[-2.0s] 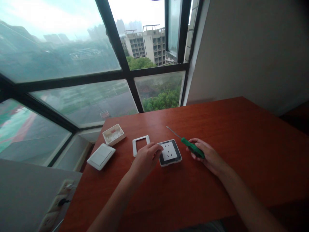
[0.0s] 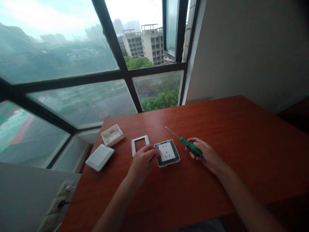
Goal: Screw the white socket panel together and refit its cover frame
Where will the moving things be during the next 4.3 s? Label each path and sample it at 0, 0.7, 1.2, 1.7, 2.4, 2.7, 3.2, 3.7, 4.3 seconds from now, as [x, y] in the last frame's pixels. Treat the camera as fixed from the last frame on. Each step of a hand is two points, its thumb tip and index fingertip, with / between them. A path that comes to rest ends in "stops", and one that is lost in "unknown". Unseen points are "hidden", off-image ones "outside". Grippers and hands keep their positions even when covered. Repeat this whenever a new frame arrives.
green-handled screwdriver: [185, 142] [186, 143] [186, 142] [186, 142] [187, 142] [190, 136] [171, 135] [166, 136] [161, 134]
left hand: [158, 153]/[161, 155] [158, 154]/[160, 154] [157, 153]/[160, 154] [156, 160]/[161, 156] [163, 168]/[158, 146] [166, 171]/[158, 144] [168, 171]/[161, 144] stops
right hand: [193, 143]/[188, 142] [193, 143]/[189, 143] [193, 143]/[188, 143] [193, 143]/[188, 142] [194, 142]/[190, 141] [196, 140]/[193, 133] [170, 129]/[174, 126] [164, 129]/[167, 126] [153, 124]/[161, 121]

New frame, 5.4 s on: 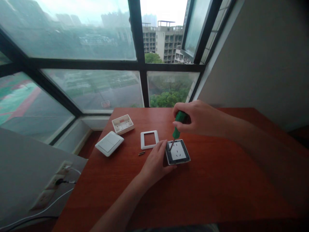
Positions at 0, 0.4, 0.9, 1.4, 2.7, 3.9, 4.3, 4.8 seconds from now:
right hand: [176, 124]/[176, 120] [168, 126]/[177, 121] [169, 122]/[176, 120] [174, 127]/[171, 121] [171, 122]/[176, 119] [173, 129]/[174, 123] [171, 126]/[176, 125] [167, 126]/[177, 123]

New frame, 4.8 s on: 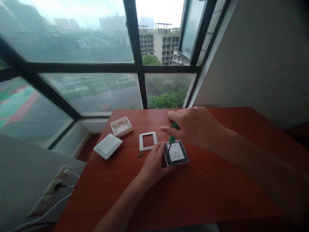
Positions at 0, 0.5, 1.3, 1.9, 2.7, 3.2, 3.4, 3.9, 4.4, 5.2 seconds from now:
green-handled screwdriver: [173, 136] [172, 135] [182, 130] [189, 139] [189, 142] [189, 142] [189, 142] [186, 142] [184, 144] [182, 146]
white cover frame: [148, 141] [148, 141] [148, 141] [148, 141] [150, 140] [163, 138] [175, 146] [177, 151] stops
left hand: [172, 168]/[168, 142] [172, 168]/[169, 143] [172, 168]/[168, 142] [161, 159]/[158, 139] [148, 148]/[149, 148] [164, 148]/[164, 149] [177, 159]/[177, 158] [165, 150]/[166, 143] [165, 155]/[164, 142] [168, 158]/[165, 141]
right hand: [164, 127]/[174, 124] [167, 132]/[170, 126] [178, 117]/[185, 122] [194, 142]/[186, 140] [186, 143]/[186, 147] [186, 144]/[186, 147] [185, 145]/[186, 148] [181, 147]/[181, 145] [180, 150]/[179, 140] [179, 161]/[178, 139]

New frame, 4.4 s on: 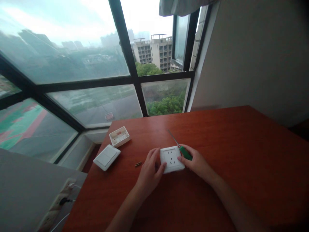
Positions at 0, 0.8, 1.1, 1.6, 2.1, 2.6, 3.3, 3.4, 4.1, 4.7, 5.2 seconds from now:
green-handled screwdriver: [182, 150] [180, 152] [180, 152] [184, 154] [210, 143] [227, 139] [175, 145] [177, 144] [178, 144] stops
white socket panel: [172, 159] [172, 159] [171, 158] [171, 157] [197, 145] [213, 141] stops
white cover frame: [172, 159] [172, 159] [171, 157] [171, 157] [197, 144] [213, 141] stops
cream open mounting box: [119, 137] [119, 137] [119, 137] [119, 137] [119, 137] [119, 137] [119, 137] [119, 137] [119, 137] [120, 136] [164, 152]
left hand: [164, 163]/[162, 150] [167, 166]/[162, 149] [166, 163]/[162, 149] [165, 164]/[164, 154] [190, 149]/[191, 143] [209, 147]/[206, 142] [165, 161]/[169, 156] [154, 160]/[158, 156] [117, 158]/[106, 147] [126, 141]/[121, 129] [168, 165]/[166, 142]
right hand: [178, 157]/[177, 147] [178, 168]/[176, 146] [176, 165]/[176, 145] [181, 157]/[179, 155] [206, 145]/[206, 148] [223, 142]/[222, 144] [175, 147]/[174, 148] [176, 146]/[175, 148] [178, 147]/[176, 147] [178, 148]/[176, 147] [179, 148]/[178, 147]

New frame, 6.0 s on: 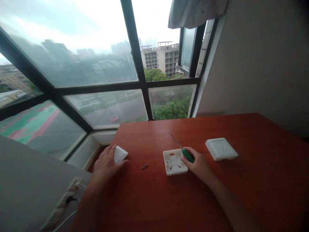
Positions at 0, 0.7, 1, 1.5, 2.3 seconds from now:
white light switch panel: [115, 157] [142, 155] [173, 161] stops
left hand: [125, 159]/[116, 146] [145, 162]/[147, 142] [174, 173]/[181, 150] [177, 170]/[182, 148] [176, 171]/[180, 148]

